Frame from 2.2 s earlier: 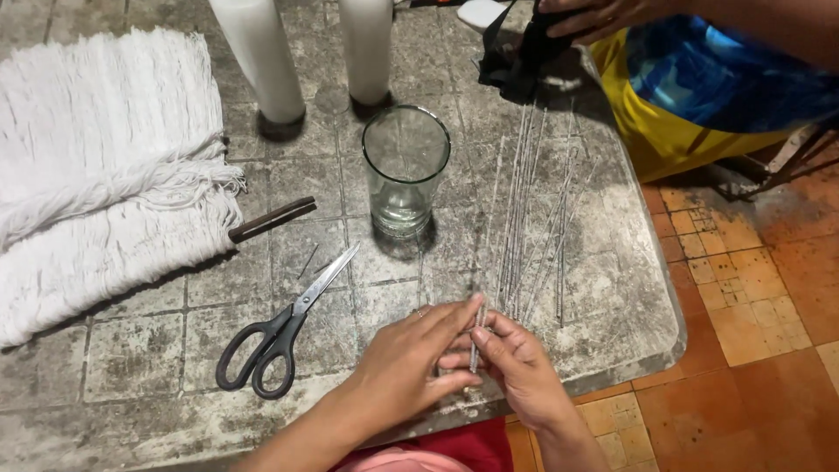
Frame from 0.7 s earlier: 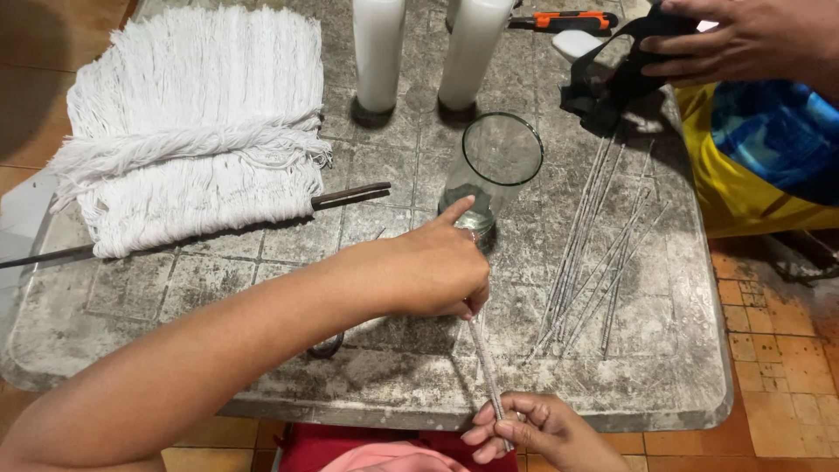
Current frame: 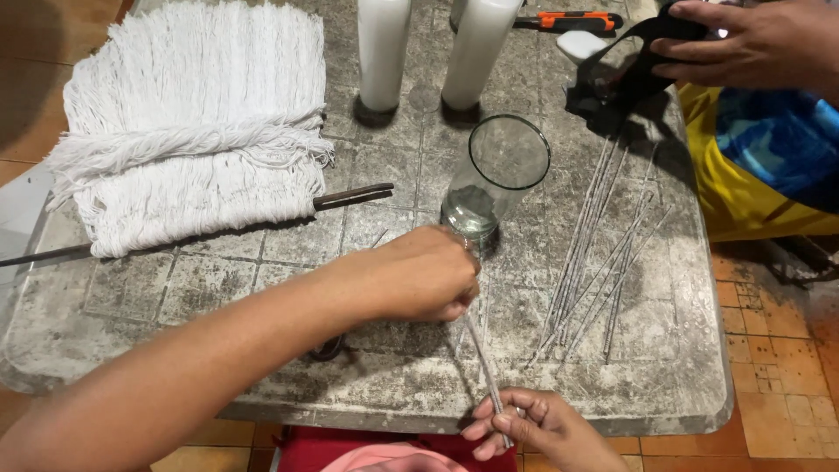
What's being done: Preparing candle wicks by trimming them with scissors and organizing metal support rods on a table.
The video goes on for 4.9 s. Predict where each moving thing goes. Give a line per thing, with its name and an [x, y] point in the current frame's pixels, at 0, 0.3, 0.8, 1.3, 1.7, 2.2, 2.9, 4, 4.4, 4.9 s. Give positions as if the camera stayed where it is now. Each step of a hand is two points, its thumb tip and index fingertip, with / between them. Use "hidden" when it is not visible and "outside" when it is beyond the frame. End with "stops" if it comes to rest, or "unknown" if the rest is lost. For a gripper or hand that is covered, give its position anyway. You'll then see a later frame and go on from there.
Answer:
black-handled scissors: [328, 349] [328, 349] [339, 300] [329, 341] [345, 320] [338, 329] [336, 288] [332, 278] stops
short waxed guide wick: [488, 378] [462, 350] [469, 298] [462, 284] [454, 307] [462, 316] [471, 289] [540, 327] [545, 313] [506, 346]
waxed wick strand: [481, 361] [453, 336] [448, 277] [435, 271] [424, 297] [437, 313] [455, 279] [564, 312] [572, 299] [526, 324]
left hand: [455, 301]/[435, 310] [434, 281]/[427, 291] [287, 355]/[325, 279] [326, 398]/[321, 399] [344, 370]/[348, 369] [338, 365]/[352, 368] [322, 332]/[307, 308] [526, 379]/[547, 288] [521, 386]/[541, 305] [521, 326]/[516, 320]
right hand: [499, 417]/[477, 417] [469, 393]/[451, 389] [467, 345]/[460, 324] [478, 329]/[476, 300] [480, 337]/[471, 307] [493, 332]/[470, 299] [460, 338]/[449, 328] [528, 348]/[514, 325] [524, 357]/[513, 334] [492, 370]/[476, 354]

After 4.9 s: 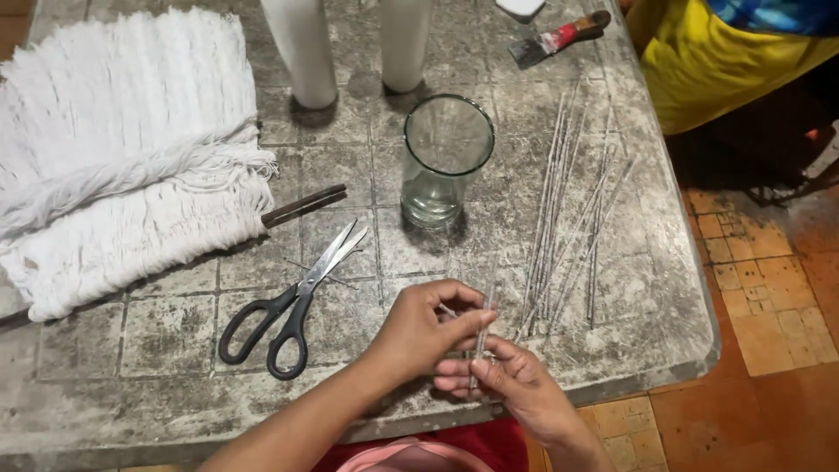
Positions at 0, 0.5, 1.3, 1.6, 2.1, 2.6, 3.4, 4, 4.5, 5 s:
short waxed guide wick: [481, 338] [499, 341] [528, 325] [578, 324] [682, 311] [585, 339] [519, 325] [538, 320] [529, 369] [506, 400]
waxed wick strand: [485, 325] [457, 336] [422, 310] [445, 309] [482, 335] [482, 335] [482, 335] hidden hidden hidden
long waxed wick strand: hidden hidden hidden hidden [539, 238] [508, 274] [549, 187] [580, 183] [518, 192] [440, 233]
left hand: [491, 318]/[486, 310] [465, 308]/[476, 299] [424, 296]/[424, 270] [439, 305]/[449, 279] [508, 259]/[525, 275] [514, 261]/[513, 195] [533, 252]/[550, 237] [537, 384]/[544, 294] [512, 323]/[531, 307] [468, 354]/[450, 345]
right hand: [472, 365]/[455, 349] [493, 341]/[476, 325] [520, 330]/[506, 320] [573, 323]/[561, 311] [647, 338]/[635, 330] [585, 335]/[557, 329] [515, 345]/[495, 315] [525, 336]/[511, 309] [526, 417]/[503, 402] [522, 450]/[494, 437]

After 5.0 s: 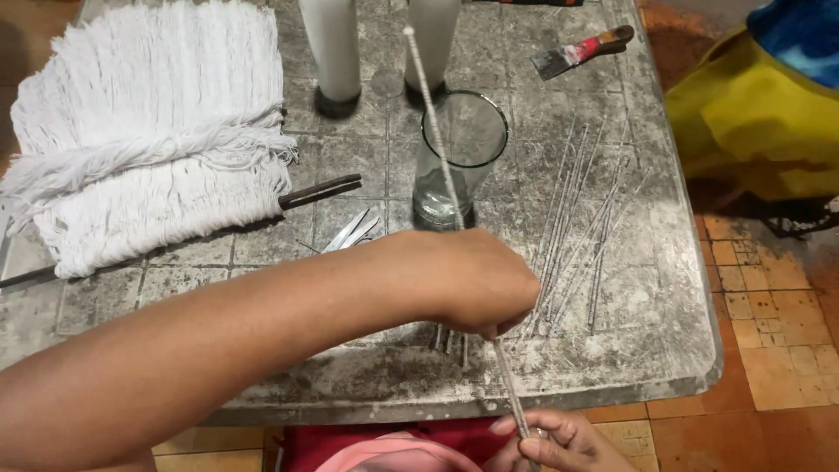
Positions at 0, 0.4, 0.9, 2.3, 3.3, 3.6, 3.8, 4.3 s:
short waxed guide wick: [511, 389] [501, 389] [479, 364] [527, 302] [500, 304] [481, 323] [499, 323] [459, 337]
long waxed wick strand: [459, 223] [444, 223] [426, 260] [519, 323] [500, 298] [475, 329] [489, 339] [455, 333]
left hand: [479, 338]/[463, 326] [470, 314]/[452, 326] [449, 299]/[440, 315] [485, 359]/[502, 336] [491, 345]/[479, 329] [454, 283]/[456, 256] [473, 268]/[504, 253] [410, 301]/[426, 290]
right hand: [523, 444]/[496, 431] [514, 440]/[487, 426] [490, 421]/[464, 405] [520, 310]/[504, 295] [489, 319]/[478, 300] [480, 346]/[463, 338] [487, 380]/[470, 365] [479, 391]/[459, 370]

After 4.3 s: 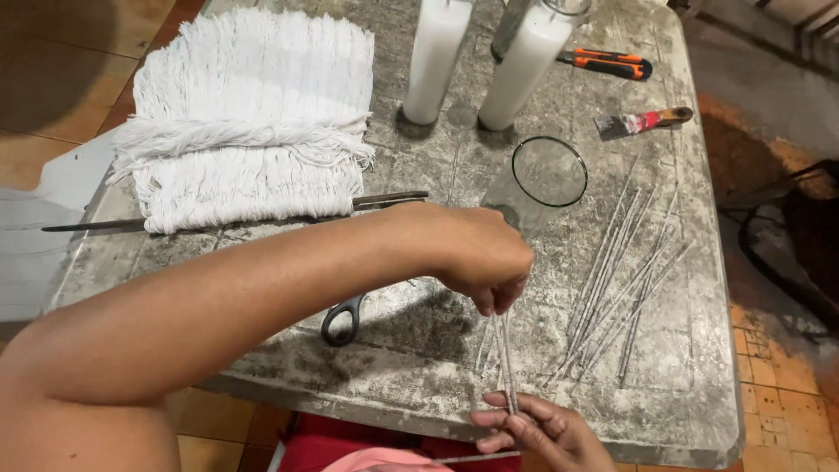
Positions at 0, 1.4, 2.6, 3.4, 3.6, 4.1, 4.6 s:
black-handled scissors: [346, 316] [346, 316] [373, 330] [370, 340] [397, 355] [457, 405] [487, 424]
short waxed guide wick: [507, 364] [587, 344] [480, 305] [517, 314] [579, 337] [711, 377] [669, 412]
long waxed wick strand: [503, 361] [571, 284] [466, 297] [548, 309] [609, 326] [613, 338] [592, 378]
left hand: [479, 320]/[492, 313] [393, 273]/[403, 237] [372, 372]/[377, 368] [377, 365]/[403, 375] [406, 380]/[428, 389] [446, 459]/[454, 441] outside/[486, 454]
right hand: [512, 422]/[490, 399] [540, 374]/[528, 344] [506, 334]/[492, 306] [522, 326]/[506, 305] [593, 331]/[593, 304] [656, 353]/[656, 353] [594, 391]/[597, 382]

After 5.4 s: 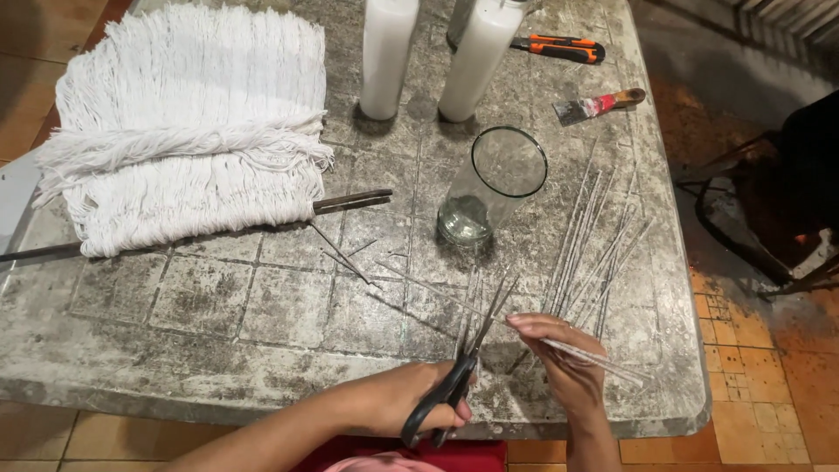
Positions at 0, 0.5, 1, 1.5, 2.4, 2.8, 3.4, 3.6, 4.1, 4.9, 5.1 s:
black-handled scissors: [459, 370] [461, 364] [463, 370] [467, 365] [395, 330] [418, 325] stops
short waxed guide wick: [583, 354] [575, 356] [552, 336] [572, 324] [514, 334] [525, 333] [548, 336] [596, 345] [690, 347] [553, 344] [555, 346]
long waxed wick strand: [505, 325] [506, 327] [542, 334] [562, 324] [484, 304] [484, 304] [484, 304] hidden hidden hidden hidden
long waxed wick strand: hidden hidden hidden hidden hidden hidden hidden hidden [570, 255] [604, 237] [601, 232]
short wick offcut: [341, 253] [341, 253] [341, 253] [341, 253] [341, 253] [341, 253] [367, 249] [331, 259] [282, 284] stops
left hand: [459, 418]/[467, 399] [456, 407]/[473, 390] [462, 407]/[474, 406] [463, 408]/[479, 402] [381, 376]/[379, 323] [400, 368]/[400, 333] [368, 271]/[376, 253] [317, 302]/[326, 285] [536, 278]/[556, 289] [571, 319]/[586, 304] [568, 324]/[581, 297]
right hand: [526, 344]/[526, 335] [523, 344]/[520, 335] [518, 340]/[511, 326] [524, 333]/[520, 323] [515, 336]/[505, 326] [527, 332]/[518, 324] [559, 326]/[553, 320] [600, 335]/[594, 332] [654, 367]/[646, 357] [558, 358]/[537, 341] [555, 358]/[532, 334]

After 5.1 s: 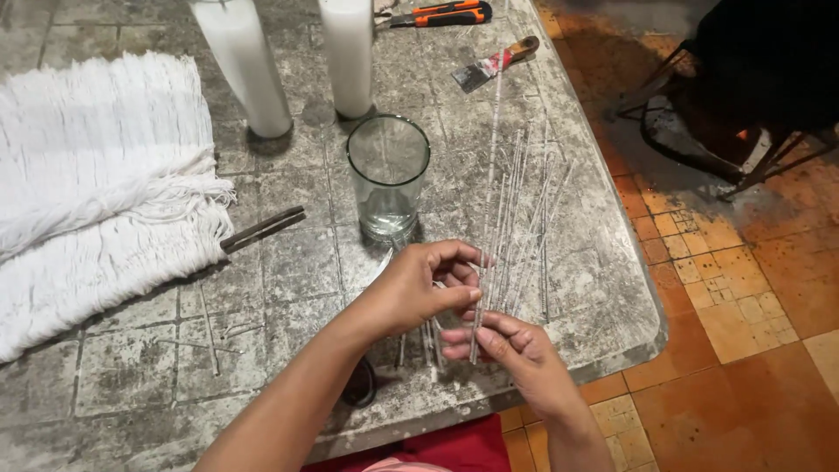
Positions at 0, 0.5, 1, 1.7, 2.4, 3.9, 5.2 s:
black-handled scissors: [363, 354] [363, 354] [363, 354] [363, 354] [363, 354] [363, 354] [295, 398]
short waxed guide wick: [477, 321] [484, 323] [501, 306] [492, 353] [461, 386] [417, 323] [426, 314]
long waxed wick strand: [490, 197] [499, 201] [521, 190] [484, 316] [395, 253] [395, 281] [384, 272]
left hand: [478, 298]/[488, 266] [488, 309]/[487, 281] [511, 375]/[507, 265] [453, 291]/[468, 285] [417, 339]/[412, 335] [324, 308]/[340, 295] [270, 468]/[285, 447]
right hand: [477, 334]/[455, 315] [478, 331]/[460, 320] [495, 323]/[480, 311] [497, 408]/[473, 392] [485, 423]/[460, 415] [426, 370]/[415, 367] [440, 345]/[436, 315]

